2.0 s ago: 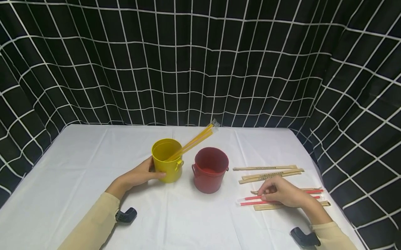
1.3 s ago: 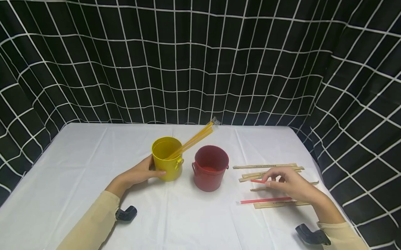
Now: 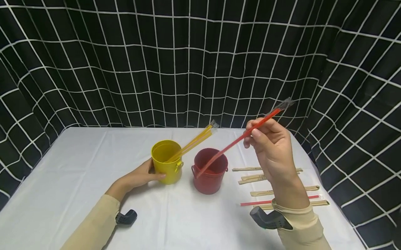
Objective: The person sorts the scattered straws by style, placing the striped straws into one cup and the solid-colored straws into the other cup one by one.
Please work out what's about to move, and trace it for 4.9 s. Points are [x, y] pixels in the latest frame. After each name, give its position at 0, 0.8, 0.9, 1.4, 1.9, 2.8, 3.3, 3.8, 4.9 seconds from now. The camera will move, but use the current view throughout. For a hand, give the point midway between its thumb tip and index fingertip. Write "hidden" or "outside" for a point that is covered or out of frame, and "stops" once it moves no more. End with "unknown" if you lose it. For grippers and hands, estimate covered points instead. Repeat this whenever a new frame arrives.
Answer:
red straw in clear wrapper: [242, 138] [211, 141] [207, 143] [201, 146] [193, 149] stops
right hand: [255, 127] [229, 134] [225, 137] [217, 143] [219, 138] [230, 133] [246, 131] [268, 145] [261, 161]

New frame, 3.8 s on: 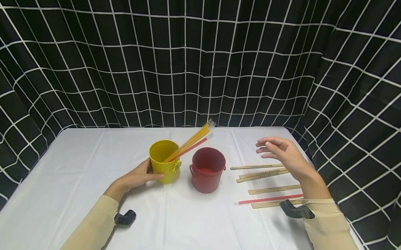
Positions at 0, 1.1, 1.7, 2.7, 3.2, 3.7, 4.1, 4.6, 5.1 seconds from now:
brown paper-wrapped straw: [262, 166] [260, 166] [262, 169] [266, 170] [261, 158] [259, 148] [262, 145] [259, 149] [244, 154]
right hand: [264, 143] [259, 160] [259, 163] [261, 165] [262, 156] [263, 147] [263, 143] [263, 148] [252, 151]

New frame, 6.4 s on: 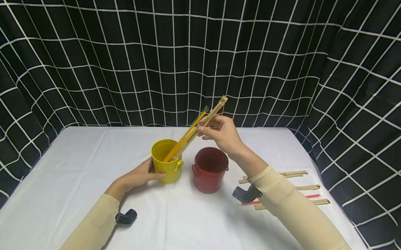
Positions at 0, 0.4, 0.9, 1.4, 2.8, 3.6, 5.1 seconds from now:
red straw in clear wrapper: [257, 203] [257, 203] [257, 203] [257, 203] [257, 203] [257, 203] [283, 202]
brown paper-wrapped straw: [200, 128] [201, 130] [208, 123] [218, 120] [223, 146] [221, 151] [221, 151]
right hand: [208, 126] [208, 126] [215, 120] [227, 116] [226, 143] [238, 146] [270, 195]

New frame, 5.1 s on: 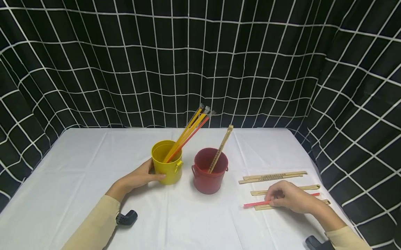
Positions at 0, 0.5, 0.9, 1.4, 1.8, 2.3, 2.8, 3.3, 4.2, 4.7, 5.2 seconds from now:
red straw in clear wrapper: [281, 201] [270, 184] [274, 176] [264, 157] [254, 143] [235, 123] [213, 123] [199, 132] [191, 137] stops
right hand: [270, 195] [270, 181] [270, 167] [266, 149] [259, 134] [245, 117] [226, 118] [210, 128] [204, 134] [225, 136] [249, 143]

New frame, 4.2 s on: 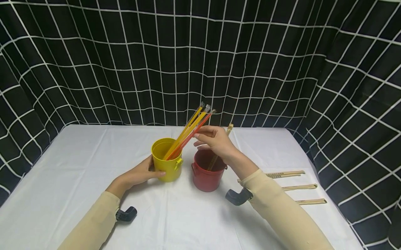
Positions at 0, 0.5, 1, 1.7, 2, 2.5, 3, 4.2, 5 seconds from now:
brown paper-wrapped straw: [274, 173] [274, 173] [274, 173] [274, 173] [274, 173] [274, 173] [271, 172] [272, 173] [292, 135]
left hand: [178, 158] [170, 159] [161, 162] [174, 177] [195, 177] [207, 165] [211, 163] stops
right hand: [204, 133] [225, 135] [249, 142] [260, 152] [260, 157] [266, 161] [265, 167] [265, 168] [292, 125]

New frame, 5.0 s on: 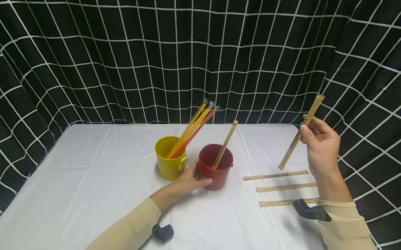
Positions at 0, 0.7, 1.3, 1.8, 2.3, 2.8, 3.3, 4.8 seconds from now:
brown paper-wrapped straw: [301, 132] [276, 129] [244, 143] [236, 148] stops
brown paper-wrapped straw: [276, 175] [276, 175] [276, 175] [276, 175] [276, 175] [276, 175] [276, 176] [278, 142]
right hand: [300, 122] [281, 122] [249, 137] [242, 143] [258, 145] [269, 167] [271, 173] [278, 142]

